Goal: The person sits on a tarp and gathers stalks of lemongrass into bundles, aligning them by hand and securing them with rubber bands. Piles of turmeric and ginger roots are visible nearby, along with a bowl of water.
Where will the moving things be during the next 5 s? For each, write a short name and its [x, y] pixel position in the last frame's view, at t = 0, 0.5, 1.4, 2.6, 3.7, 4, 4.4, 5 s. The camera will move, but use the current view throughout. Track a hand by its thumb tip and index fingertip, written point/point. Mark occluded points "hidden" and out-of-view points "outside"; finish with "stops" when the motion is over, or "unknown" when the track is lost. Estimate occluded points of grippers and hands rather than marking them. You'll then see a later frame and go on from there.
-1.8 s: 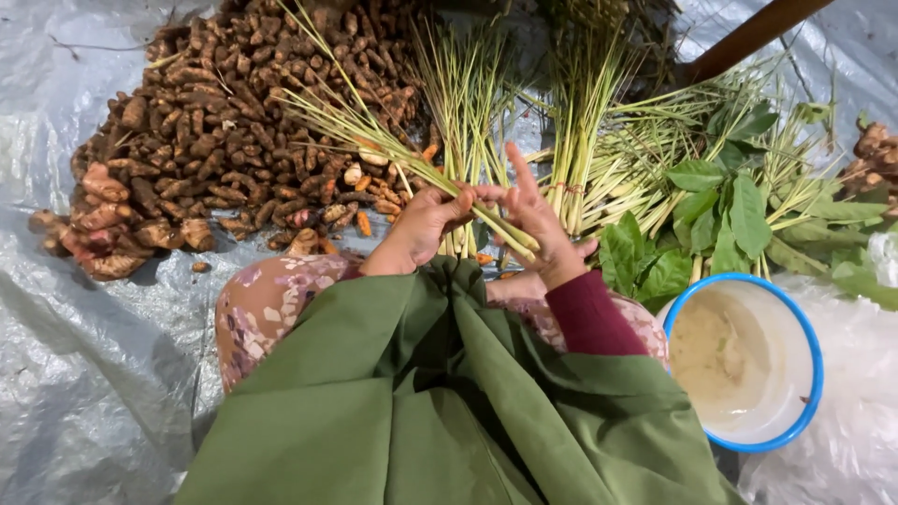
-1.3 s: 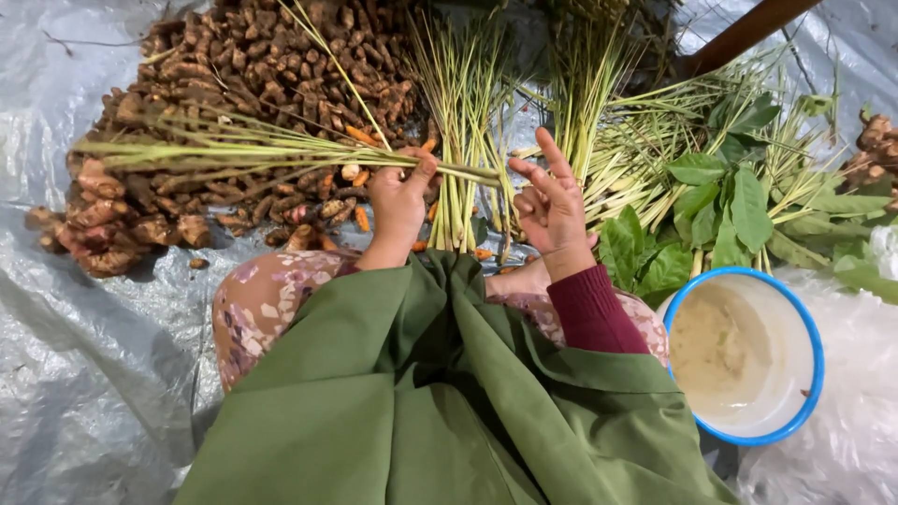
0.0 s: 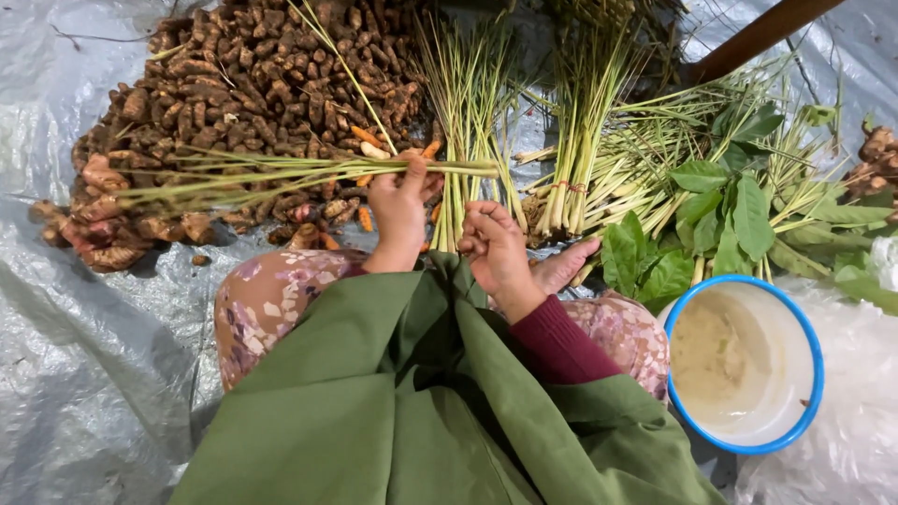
lemongrass bundle: [330, 170] [328, 147] [349, 126] [434, 125] [489, 103] [604, 112] [590, 137] [590, 137]
left hand: [420, 160]/[421, 164] [461, 174]/[458, 181] [461, 175]/[456, 175] [467, 198]/[464, 202] [439, 161]/[443, 151] [425, 166]/[431, 156] [442, 186]/[448, 181] [459, 217]/[453, 212]
right hand: [475, 213]/[473, 203] [524, 184]/[529, 159] [525, 201]/[535, 159] [467, 209]/[460, 218] [529, 196]/[524, 180] [602, 167]/[601, 186] [508, 203]/[506, 198] [465, 219]/[470, 222]

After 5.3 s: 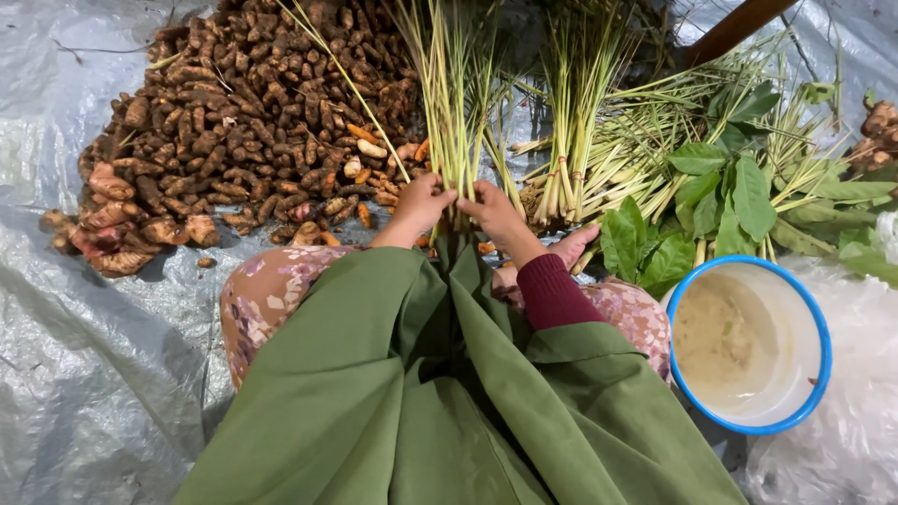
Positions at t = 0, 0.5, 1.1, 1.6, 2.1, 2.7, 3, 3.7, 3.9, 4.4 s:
lemongrass bundle: [457, 119] [502, 119] [468, 107] [447, 116] [403, 104] [391, 102] [384, 106] [250, 98] [227, 93] [254, 104]
loose lemongrass stalks: [448, 119] [451, 138] [451, 127] stops
left hand: [452, 193]/[447, 188] [443, 189]/[438, 185] [470, 184]/[471, 189] [449, 178]/[453, 177] [437, 160]/[439, 157] [446, 162]/[449, 146] [466, 175]/[463, 164] [380, 133]/[382, 134] [357, 129]/[357, 128] [368, 136]/[368, 134]
right hand: [461, 201]/[463, 196] [486, 176]/[496, 172] [469, 179]/[466, 175] [471, 183]/[466, 180] [460, 191]/[458, 167] [457, 201]/[459, 199] [488, 161]/[457, 163] [420, 235]/[414, 223] [418, 209]/[426, 208] [402, 193]/[407, 204]

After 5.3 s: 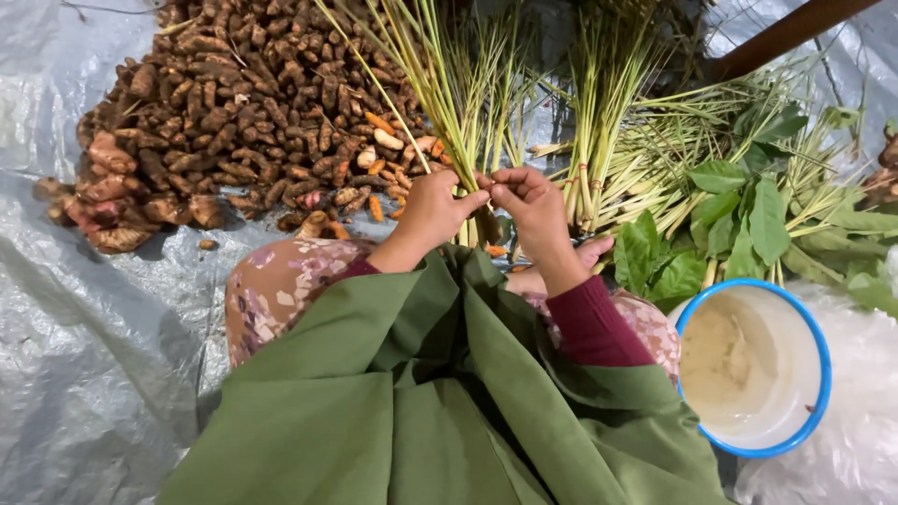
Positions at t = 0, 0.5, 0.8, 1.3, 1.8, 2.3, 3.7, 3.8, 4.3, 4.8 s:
lemongrass bundle: [438, 112] [436, 109] [434, 109] [443, 107] [458, 106] [459, 106] [451, 101] [422, 95] [439, 108] [437, 110]
left hand: [487, 195]/[487, 182] [488, 196]/[485, 186] [480, 197]/[480, 189] [487, 193]/[486, 185] [487, 196]/[487, 189] [487, 198]/[488, 191] [489, 193]/[486, 189] [474, 177]/[470, 176] [488, 195]/[489, 190] [490, 185]/[490, 183]
right hand: [488, 191]/[496, 174] [487, 192]/[493, 187] [551, 166]/[554, 167] [493, 184]/[498, 188] [485, 197]/[493, 184] [535, 170]/[540, 169] [503, 194]/[504, 194] [517, 189]/[516, 192] [501, 186]/[503, 185] [499, 187]/[500, 187]

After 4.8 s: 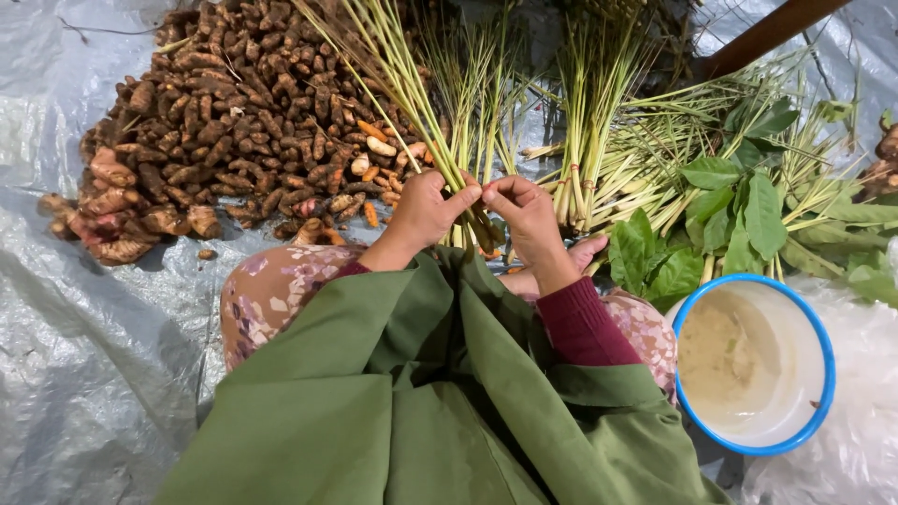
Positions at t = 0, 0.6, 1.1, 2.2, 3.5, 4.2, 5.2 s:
lemongrass bundle: [421, 119] [433, 120] [433, 119] [435, 117] [356, 113] [377, 102] [358, 124]
left hand: [477, 190]/[477, 188] [480, 190]/[478, 189] [474, 188]/[472, 188] [478, 186]/[472, 185] [445, 158]/[437, 152] [450, 158]/[447, 146] [458, 163]/[447, 154]
right hand: [486, 192]/[488, 191] [504, 182]/[502, 186] [500, 187]/[493, 168] [490, 184]/[487, 182] [491, 188]/[480, 178] [484, 193]/[482, 184] [551, 166]/[488, 163]

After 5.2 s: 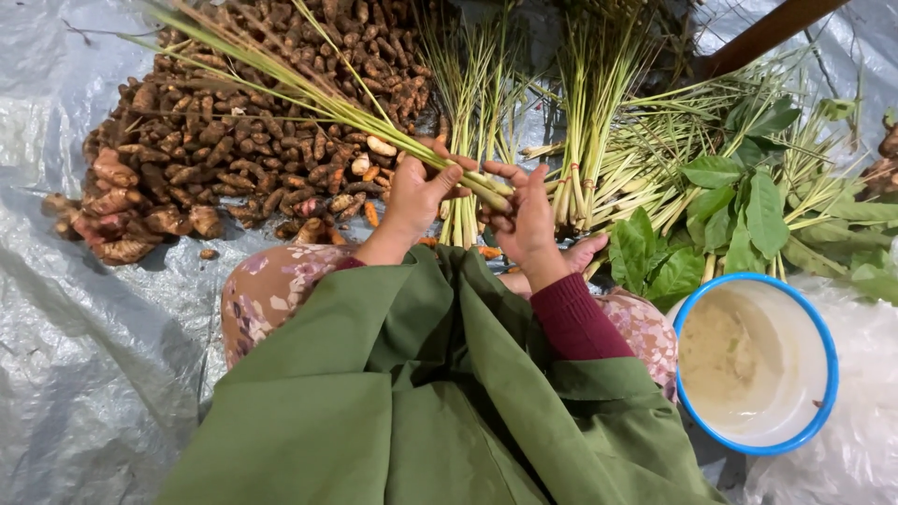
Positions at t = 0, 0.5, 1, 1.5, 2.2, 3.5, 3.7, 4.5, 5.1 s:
lemongrass bundle: [358, 126] [361, 128] [352, 128] [361, 173] [374, 219] [378, 224] [379, 221] [372, 214] [368, 218]
left hand: [457, 163]/[447, 155] [470, 173]/[459, 166] [463, 170]/[457, 173] [476, 198]/[475, 180] [467, 190]/[467, 175] [470, 189]/[474, 175] [469, 187]/[471, 173] [477, 194]/[479, 181] [474, 200]/[481, 198]
right hand: [550, 166]/[487, 164] [564, 169]/[493, 158] [491, 173]/[489, 184] [503, 172]/[502, 187] [538, 163]/[573, 133] [522, 167]/[528, 148] [543, 160]/[528, 147] [537, 157]/[537, 158] [509, 182]/[496, 175]

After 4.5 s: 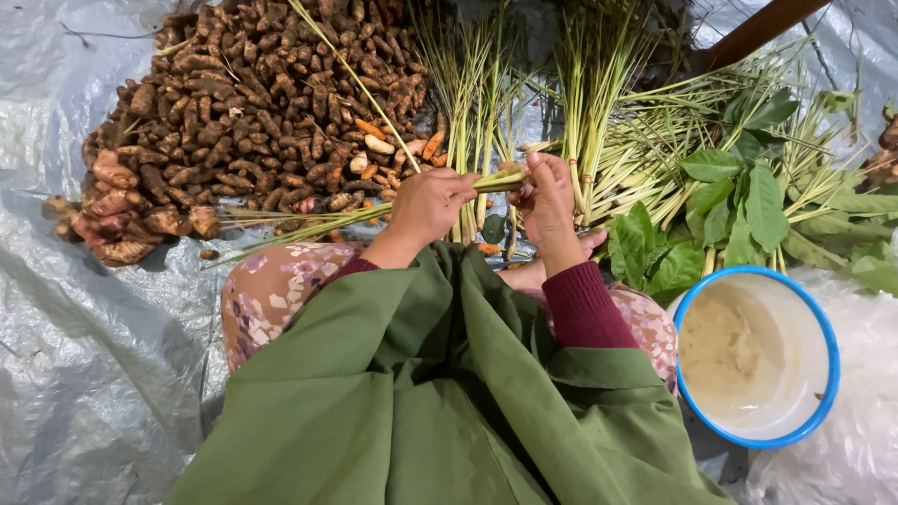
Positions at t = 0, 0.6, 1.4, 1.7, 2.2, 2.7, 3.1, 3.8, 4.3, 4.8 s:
lemongrass bundle: [372, 212] [368, 216] [384, 215] [386, 202] [354, 201] [376, 204] [336, 189] [370, 205] [328, 176] [329, 188]
left hand: [477, 190]/[478, 177] [474, 197]/[480, 195] [452, 173]/[464, 159] [460, 161]/[459, 157] [470, 193]/[468, 195] [456, 165]/[461, 160] [454, 193]/[459, 187] [462, 178]/[468, 162] [447, 191]/[439, 194] [457, 193]/[447, 201]
right hand: [536, 153]/[536, 155] [508, 178]/[495, 171] [464, 204]/[469, 227] [520, 175]/[517, 194] [545, 187]/[556, 110] [524, 181]/[534, 160] [537, 187]/[541, 130] [538, 182]/[543, 162] [522, 194]/[544, 138] [487, 200]/[479, 179]

